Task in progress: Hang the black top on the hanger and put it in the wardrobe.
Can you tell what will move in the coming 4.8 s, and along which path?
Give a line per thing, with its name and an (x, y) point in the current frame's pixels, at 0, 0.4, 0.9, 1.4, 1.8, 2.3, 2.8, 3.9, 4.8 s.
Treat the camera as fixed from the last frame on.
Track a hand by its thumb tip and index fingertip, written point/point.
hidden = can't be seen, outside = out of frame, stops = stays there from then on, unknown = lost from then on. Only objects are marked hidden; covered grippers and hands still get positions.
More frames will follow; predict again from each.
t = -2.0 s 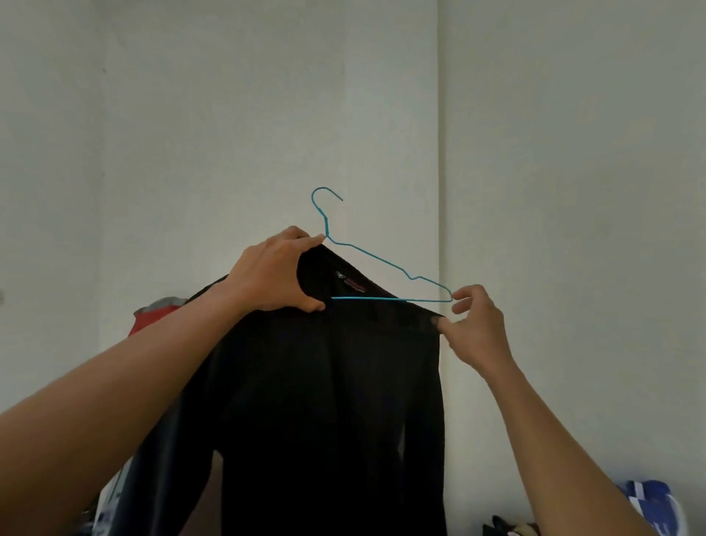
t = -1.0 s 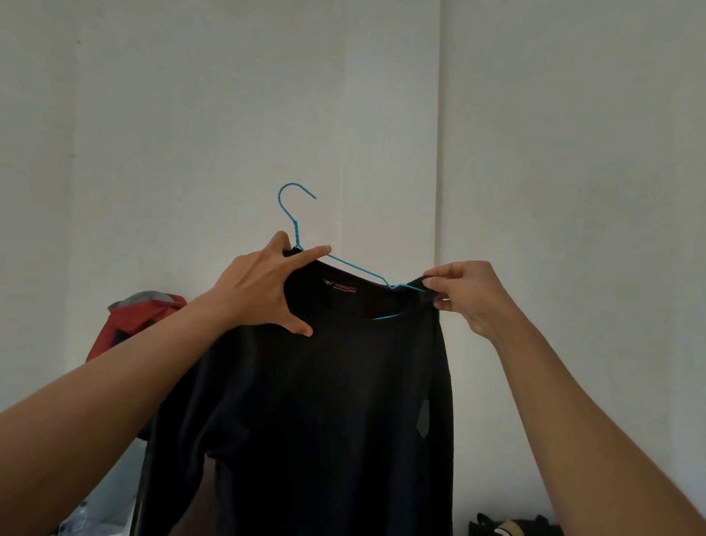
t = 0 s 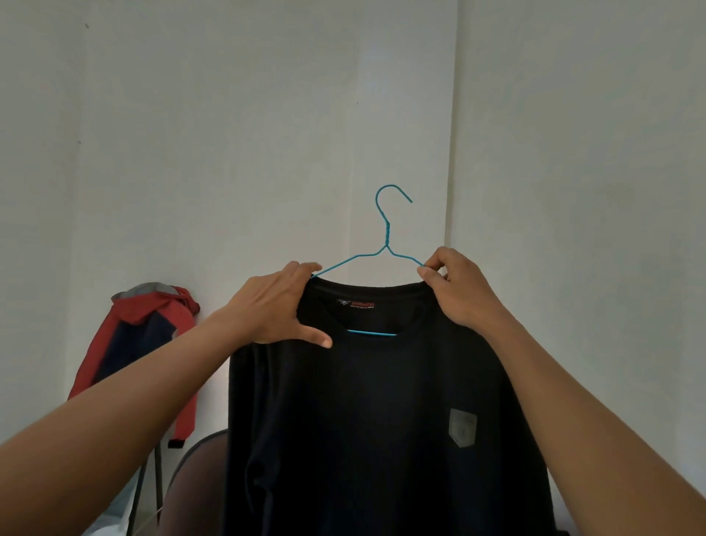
black long-sleeved top: (375, 431) (372, 442) (369, 443) (465, 483) outside outside outside outside hidden
turquoise wire hanger: (387, 248) (366, 266) (382, 260) (491, 278) outside hidden outside outside outside
left hand: (334, 342)/(318, 261) (339, 366)/(330, 254) (361, 361)/(358, 255) (459, 368)/(453, 265) outside outside outside outside outside
right hand: (420, 266)/(422, 273) (406, 276)/(413, 286) (422, 275)/(425, 283) (504, 384)/(522, 278) outside unknown

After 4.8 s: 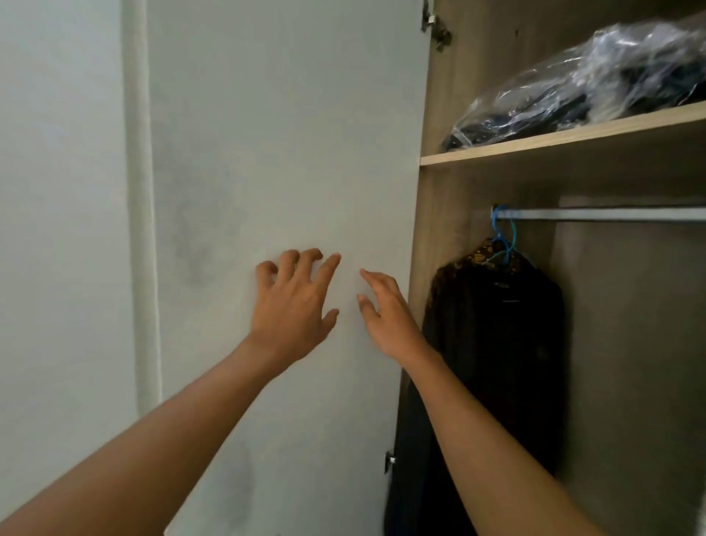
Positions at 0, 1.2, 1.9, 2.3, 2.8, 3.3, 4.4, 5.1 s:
white wardrobe door: (281, 238) (371, 338) (512, 357) (506, 387) (525, 494) stops
left hand: (335, 315)/(328, 255) (411, 502)/(383, 349) outside/(664, 415) outside/(663, 417) unknown
right hand: (360, 294)/(362, 268) (357, 287)/(432, 142) (668, 354)/outside (679, 357)/outside unknown

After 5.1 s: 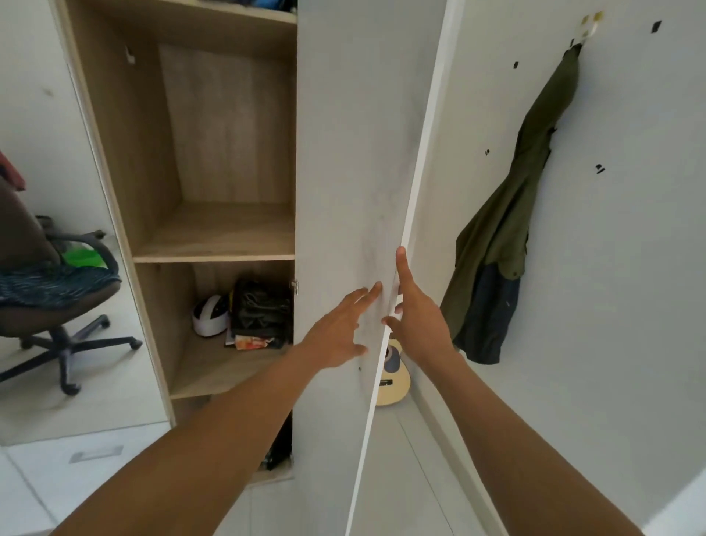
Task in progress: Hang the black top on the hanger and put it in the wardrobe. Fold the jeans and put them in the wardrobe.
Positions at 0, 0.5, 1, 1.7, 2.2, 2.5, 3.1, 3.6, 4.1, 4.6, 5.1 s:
left hand: (372, 349)/(377, 282) (350, 360)/(345, 291) (60, 489)/(10, 415) unknown
right hand: (378, 314)/(404, 250) (368, 326)/(387, 288) (95, 434)/(98, 397) outside outside unknown

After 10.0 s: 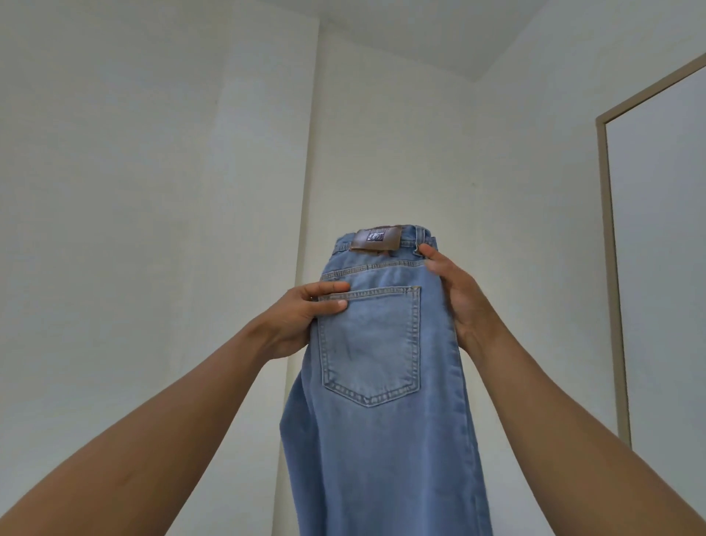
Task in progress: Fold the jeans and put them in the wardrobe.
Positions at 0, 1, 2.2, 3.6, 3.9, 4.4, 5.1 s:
light blue jeans: (384, 398) (381, 411) (376, 412) (370, 442) (366, 456) (365, 469) (366, 470)
left hand: (348, 306)/(353, 293) (349, 317)/(355, 271) (314, 307)/(305, 276) (331, 362)/(305, 319) (324, 354)/(316, 316) (325, 366)/(321, 325) (321, 373)/(325, 347)
right hand: (419, 264)/(410, 251) (429, 316)/(432, 295) (432, 326)/(447, 296) (419, 371)/(425, 329) (408, 392)/(412, 339) (406, 379)/(427, 328) (404, 383)/(407, 349)

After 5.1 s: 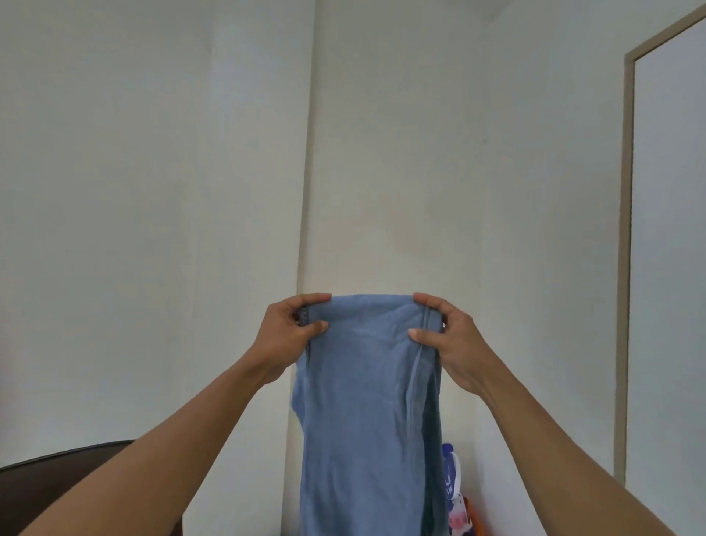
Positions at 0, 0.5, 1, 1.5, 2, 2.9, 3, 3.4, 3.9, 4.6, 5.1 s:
light blue jeans: (370, 411) (362, 392) (376, 340) (368, 337) (375, 322) (371, 393) (371, 393) (362, 429) (361, 466) (355, 455) (350, 453)
left hand: (325, 323)/(330, 298) (341, 305)/(337, 283) (355, 233)/(352, 198) (360, 223)/(356, 186) (375, 210)/(365, 146) (345, 320)/(319, 261) (358, 342)/(310, 278) (351, 367)/(312, 302) (347, 418)/(306, 356) (324, 400)/(296, 354) (326, 425)/(304, 359)
right hand: (407, 332)/(411, 300) (426, 299)/(433, 274) (439, 232)/(481, 209) (414, 351)/(414, 325) (412, 319)/(440, 271) (404, 325)/(420, 281) (402, 323)/(416, 282) (394, 368)/(415, 313) (392, 392)/(411, 341) (391, 401)/(399, 363) (390, 424)/(394, 384)

